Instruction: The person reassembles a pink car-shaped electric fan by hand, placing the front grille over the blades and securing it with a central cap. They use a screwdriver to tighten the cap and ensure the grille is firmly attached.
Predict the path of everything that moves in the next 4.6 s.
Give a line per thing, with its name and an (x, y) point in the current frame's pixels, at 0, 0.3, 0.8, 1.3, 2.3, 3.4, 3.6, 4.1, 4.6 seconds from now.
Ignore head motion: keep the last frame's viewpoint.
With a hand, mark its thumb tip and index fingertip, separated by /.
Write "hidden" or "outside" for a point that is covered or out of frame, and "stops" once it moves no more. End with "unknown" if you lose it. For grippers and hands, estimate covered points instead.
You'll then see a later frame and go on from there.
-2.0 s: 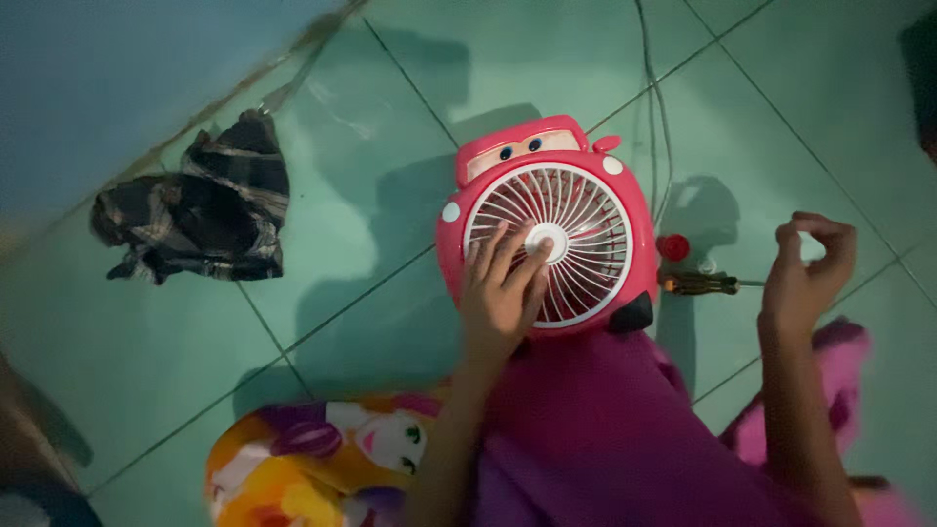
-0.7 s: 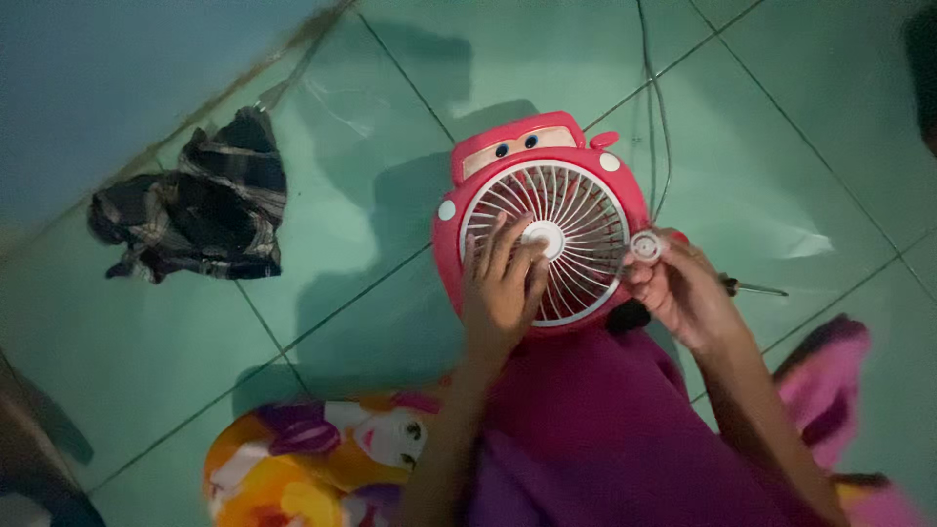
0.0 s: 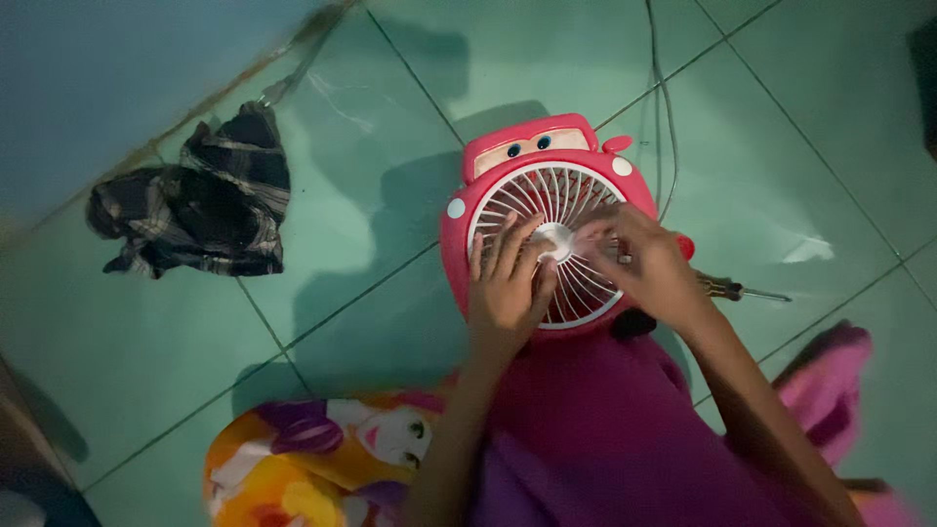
red round cap: (685, 246) (685, 246) (685, 246) (685, 246) (685, 246) (704, 241) (703, 245) (717, 239) (728, 246)
left hand: (550, 264)/(546, 246) (552, 260)/(534, 231) (556, 267)/(531, 228) (556, 268)/(542, 236) stops
right hand: (590, 246)/(590, 229) (564, 259)/(567, 234) (557, 257)/(554, 234) (611, 259)/(616, 219) (712, 267)/(718, 243) (701, 256)/(707, 227) (702, 255)/(709, 231) (714, 238)/(733, 231) (720, 248)/(741, 234)

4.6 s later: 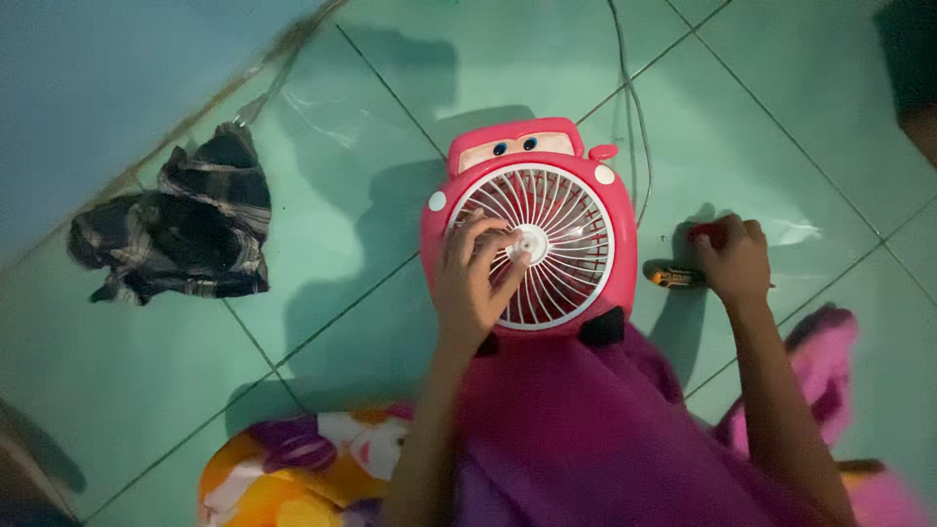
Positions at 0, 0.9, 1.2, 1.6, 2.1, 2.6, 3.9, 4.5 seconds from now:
black and yellow screwdriver: (682, 277) (682, 277) (682, 277) (682, 277) (682, 277) (682, 277) (698, 274) (780, 232)
tiny metal screw: hidden hidden hidden hidden hidden (540, 252) (540, 274) (517, 272)
left hand: (527, 260)/(515, 237) (525, 260)/(513, 236) (524, 258)/(511, 237) (526, 262)/(516, 239) (528, 263)/(516, 241) (536, 271)/(514, 228) (533, 283)/(530, 273) (510, 283)/(509, 273)
right hand: (699, 236)/(719, 221) (664, 261)/(666, 229) (670, 239)/(672, 231) (684, 237)/(693, 232) (547, 249)/(547, 234) (548, 255)/(548, 244) (694, 307)/(701, 266) (776, 234)/(785, 230)

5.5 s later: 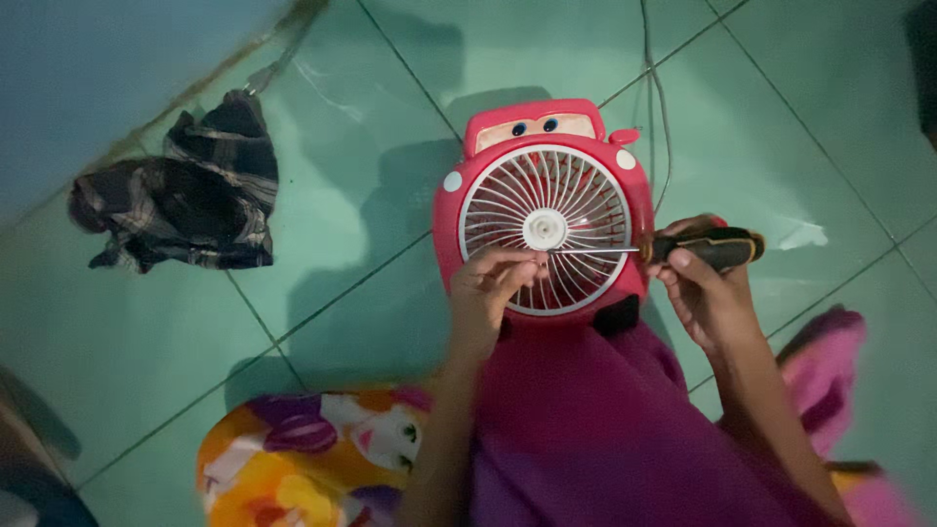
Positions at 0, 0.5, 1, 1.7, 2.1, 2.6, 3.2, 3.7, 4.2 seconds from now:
black and yellow screwdriver: (678, 250) (673, 260) (675, 258) (673, 261) (665, 266) (654, 263) stops
tiny metal screw: (543, 256) (546, 265) (548, 267) (544, 266) (542, 269) (531, 271) (537, 286) (531, 284) (532, 278)
left hand: (526, 268)/(533, 257) (532, 269)/(535, 259) (532, 273)/(540, 262) (529, 269)/(534, 258) (526, 273)/(531, 263) (517, 275)/(523, 264) (523, 288)/(527, 276) (544, 295)/(541, 272) (530, 290)/(527, 270)
right hand: (672, 249)/(670, 229) (664, 254)/(673, 236) (663, 252)/(666, 240) (662, 256)/(666, 240) (663, 260)/(659, 245) (652, 261)/(644, 252) (663, 270)/(653, 258) stops

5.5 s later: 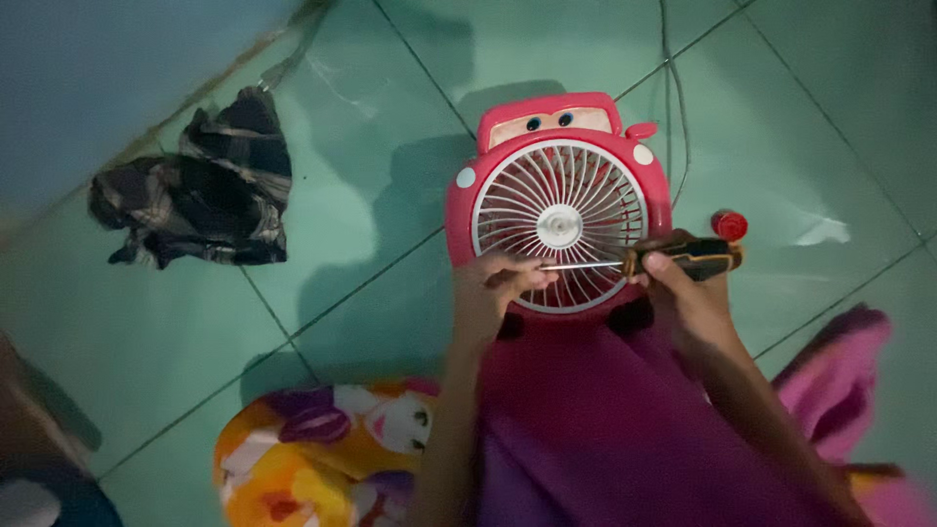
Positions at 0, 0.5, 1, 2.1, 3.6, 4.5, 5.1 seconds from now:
black and yellow screwdriver: (660, 261) (644, 265) (632, 270) (648, 271) (650, 275) (667, 272) (682, 258)
tiny metal screw: (542, 268) (524, 278) (515, 279) (527, 291) (526, 292) (540, 286) (553, 262)
left hand: (535, 272)/(539, 267) (515, 282)/(516, 274) (508, 285)/(511, 275) (511, 291)/(519, 282) (522, 293)/(525, 285) (534, 292)/(528, 280) (540, 284)/(542, 261)
right hand: (643, 259)/(642, 253) (638, 260)/(630, 248) (625, 270)/(616, 258) (646, 269)/(637, 262) (645, 275)/(631, 267) (666, 270)/(652, 260) (672, 254)/(670, 243)

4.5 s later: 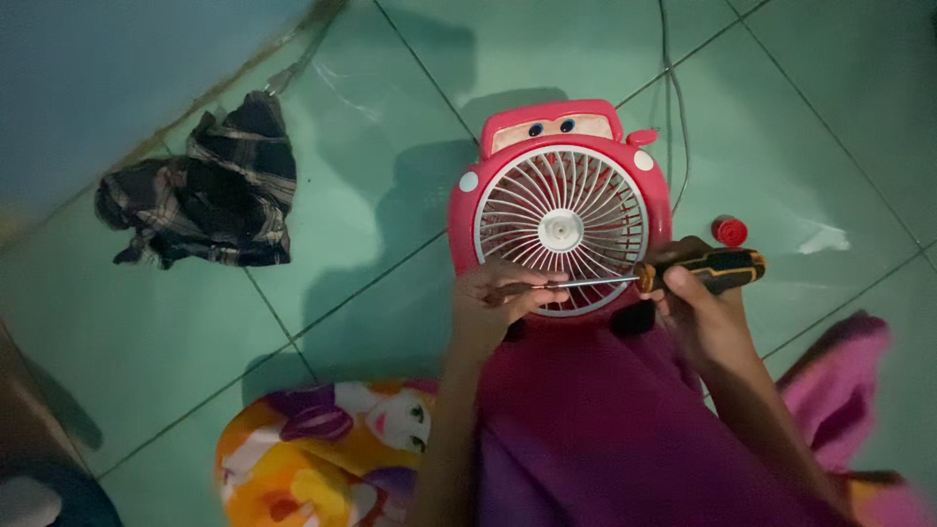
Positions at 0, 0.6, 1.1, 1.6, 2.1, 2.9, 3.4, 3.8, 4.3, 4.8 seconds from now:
black and yellow screwdriver: (676, 274) (691, 260) (734, 203) (698, 178) (687, 189) (640, 183) (610, 166) (601, 179) (627, 195) (617, 220)
tiny metal screw: (549, 285) (562, 262) (588, 224) (561, 219) (562, 234) (553, 230) (548, 231) (545, 234) hidden hidden
left hand: (543, 291)/(537, 279) (549, 283)/(551, 260) (426, 329)/(452, 249) (501, 247)/(484, 198) (567, 258)/(539, 200) (557, 248)/(546, 216) stops
right hand: (675, 272)/(661, 262) (682, 255)/(680, 245) (706, 185)/(720, 196) (663, 163)/(696, 174) (646, 178)/(679, 193) (598, 189)/(613, 175) (632, 165)/(641, 127) (633, 184)/(606, 113) (585, 194)/(622, 153) (591, 220)/(641, 184)

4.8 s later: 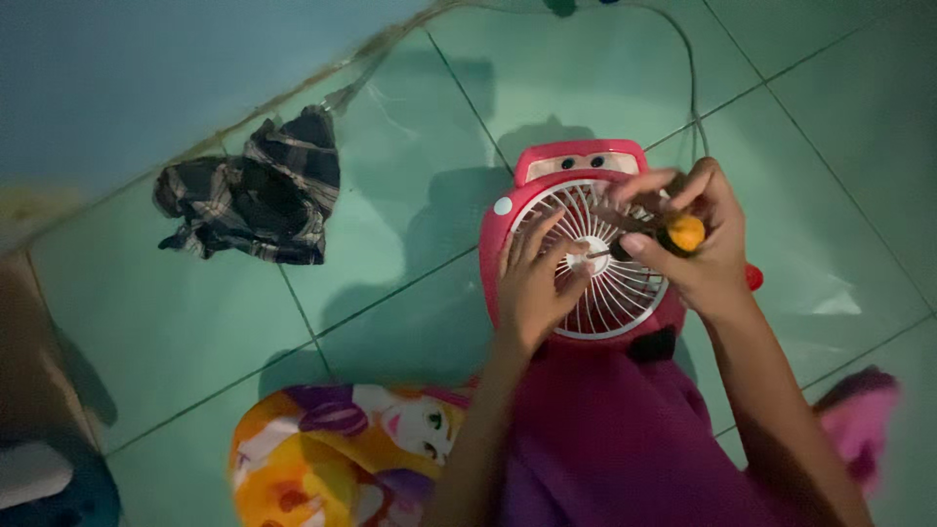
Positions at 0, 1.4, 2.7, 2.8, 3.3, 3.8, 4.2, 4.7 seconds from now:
right hand: (630, 239)/(678, 210) (641, 217)/(689, 187) (654, 223)/(704, 201) (649, 216)/(701, 195) (647, 240)/(676, 190) (629, 258)/(658, 223) (625, 250)/(655, 227) (642, 234)/(669, 206)

